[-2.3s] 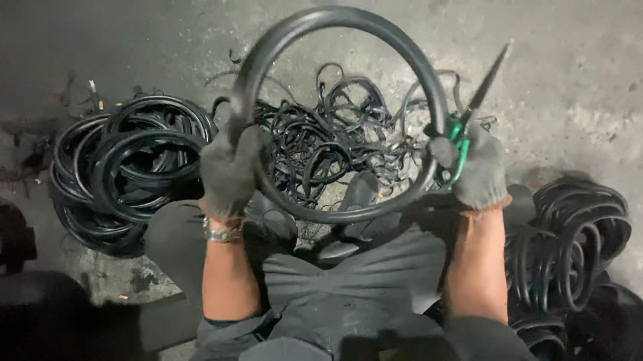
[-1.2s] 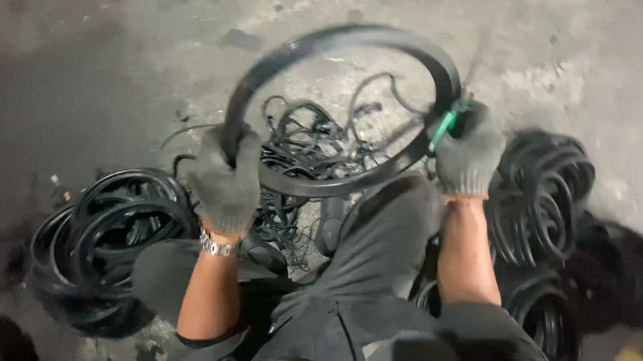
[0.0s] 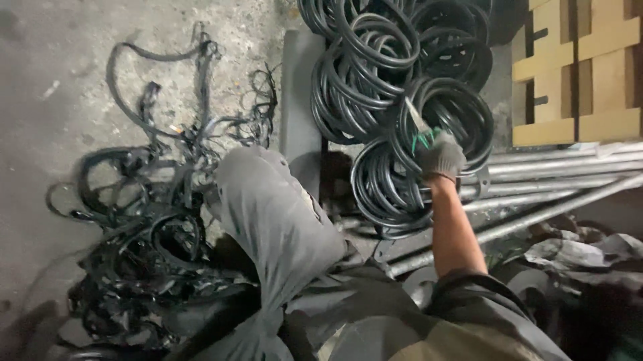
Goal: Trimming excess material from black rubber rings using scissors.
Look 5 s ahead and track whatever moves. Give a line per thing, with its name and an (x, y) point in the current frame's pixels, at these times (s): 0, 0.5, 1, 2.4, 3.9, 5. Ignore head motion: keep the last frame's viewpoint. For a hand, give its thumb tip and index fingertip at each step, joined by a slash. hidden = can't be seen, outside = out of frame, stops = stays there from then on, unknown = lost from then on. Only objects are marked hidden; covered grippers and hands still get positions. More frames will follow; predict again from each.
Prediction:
green-handled scissors: (420, 128) (262, 69) outside (78, 259) hidden outside
thin rubber offcut strip: hidden hidden hidden hidden outside (156, 100)
right hand: (423, 132)/(434, 131) (232, 3)/(238, 9) outside (114, 220)/(124, 178) outside outside

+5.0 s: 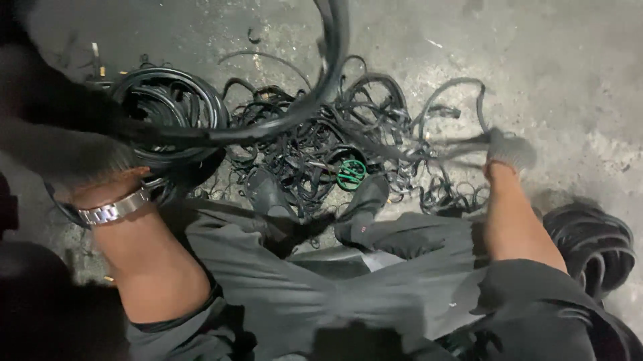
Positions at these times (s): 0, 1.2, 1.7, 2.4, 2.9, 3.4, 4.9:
black rubber ring: (196, 50) (364, 54) (342, 141) (327, 101) (389, 121) (363, 99) (354, 103)
left hand: (96, 92)/(98, 80) (261, 80)/(216, 73) (330, 128)/(328, 114) (284, 96)/(272, 86) (350, 135)/(333, 103) (349, 146)/(351, 112) (321, 142)/(310, 112)
right hand: (507, 112)/(514, 138) (411, 131)/(415, 124) (339, 157)/(359, 127) (385, 133)/(372, 129) (367, 129)/(364, 125) (360, 131)/(356, 118) (383, 117)/(407, 111)

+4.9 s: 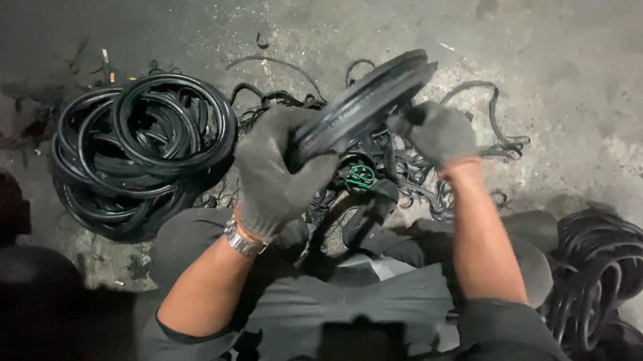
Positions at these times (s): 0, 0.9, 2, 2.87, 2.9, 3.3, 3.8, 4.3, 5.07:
black rubber ring: (362, 108) (367, 119) (348, 115) (349, 136) (346, 140) (340, 165) (279, 115) (225, 60) (348, 119)
thin rubber offcut strip: hidden hidden hidden hidden hidden (372, 166) (429, 146) (425, 173) hidden
left hand: (329, 149)/(318, 120) (356, 146)/(346, 129) (326, 147)/(312, 121) (347, 152)/(328, 130) (351, 149)/(329, 135) (357, 148)/(342, 138) (261, 104)/(253, 70) (161, 103)/(174, 93) (333, 149)/(326, 119)
right hand: (391, 121)/(415, 115) (384, 132)/(398, 138) (424, 107)/(427, 110) (385, 146)/(386, 141) (381, 149)/(380, 144) (390, 131)/(394, 134) (483, 113)/(482, 124) (438, 145)/(455, 156) (416, 57)/(397, 66)

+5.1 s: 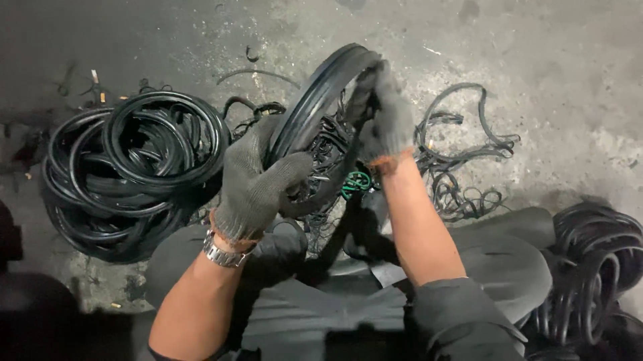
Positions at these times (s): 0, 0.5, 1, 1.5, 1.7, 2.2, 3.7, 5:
green-handled scissors: (352, 183) (352, 183) (352, 183) (352, 183) (343, 197) (339, 181) (401, 172) (346, 197)
black rubber ring: (323, 128) (317, 126) (327, 142) (265, 143) (266, 148) (273, 143) (341, 168) (318, 175)
left hand: (304, 159)/(298, 129) (310, 154)/(298, 129) (313, 162)/(306, 138) (271, 149)/(264, 124) (283, 147)/(266, 129) (289, 144)/(277, 134) (331, 197)/(334, 161) (292, 163)/(305, 147)
right hand: (387, 67)/(371, 75) (376, 96)/(343, 114) (380, 89)/(365, 89) (380, 143)/(383, 139) (353, 197)/(360, 191) (348, 190)/(359, 181) (408, 185)/(411, 159) (364, 212)/(363, 181)

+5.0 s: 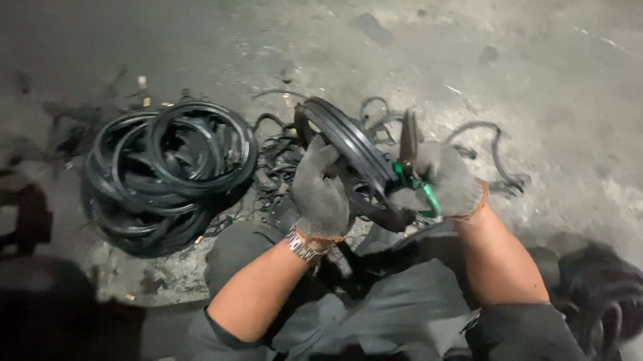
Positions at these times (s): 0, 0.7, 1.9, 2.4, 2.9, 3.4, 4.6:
green-handled scissors: (410, 168) hidden (414, 232) (400, 235) (407, 236) stops
black rubber ring: (352, 162) (331, 126) (351, 186) (348, 186) (356, 180) (353, 180) (348, 182)
left hand: (329, 149)/(342, 134) (368, 170)/(370, 129) (339, 156)/(378, 160) (342, 157)/(381, 170) (341, 151)/(378, 165) (338, 155)/(373, 160) (341, 159)/(376, 168)
right hand: (392, 200)/(392, 172) (414, 196)/(421, 177) (415, 267)/(428, 250) (409, 268)/(421, 249) (405, 269)/(424, 247) (400, 263)/(421, 248) (411, 264)/(427, 247)

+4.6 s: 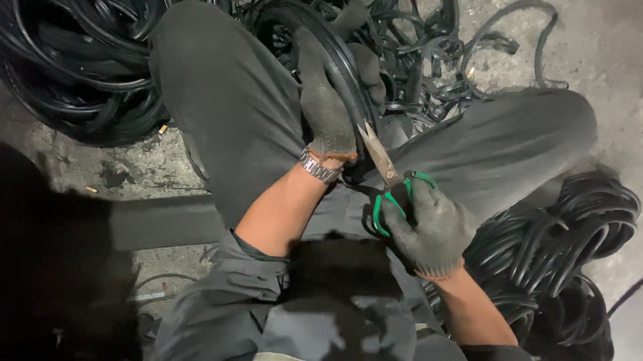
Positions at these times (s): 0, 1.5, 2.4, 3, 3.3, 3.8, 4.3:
green-handled scissors: (391, 178) (394, 173) (409, 154) (415, 125) (412, 137) (463, 136) (397, 183)
black rubber ring: (316, 85) (325, 85) (339, 89) (349, 74) (335, 91) (332, 89) (321, 81)
left hand: (308, 44)/(362, 65) (337, 64)/(377, 78) (356, 86)/(377, 85) (351, 66)/(400, 58) (305, 38)/(379, 25) (306, 38)/(382, 21) (304, 34)/(368, 24)
right hand: (383, 200)/(408, 182) (385, 195)/(415, 176) (415, 179)/(439, 156) (386, 157)/(411, 123) (383, 171)/(405, 141) (468, 162)/(443, 151) (392, 206)/(414, 182)

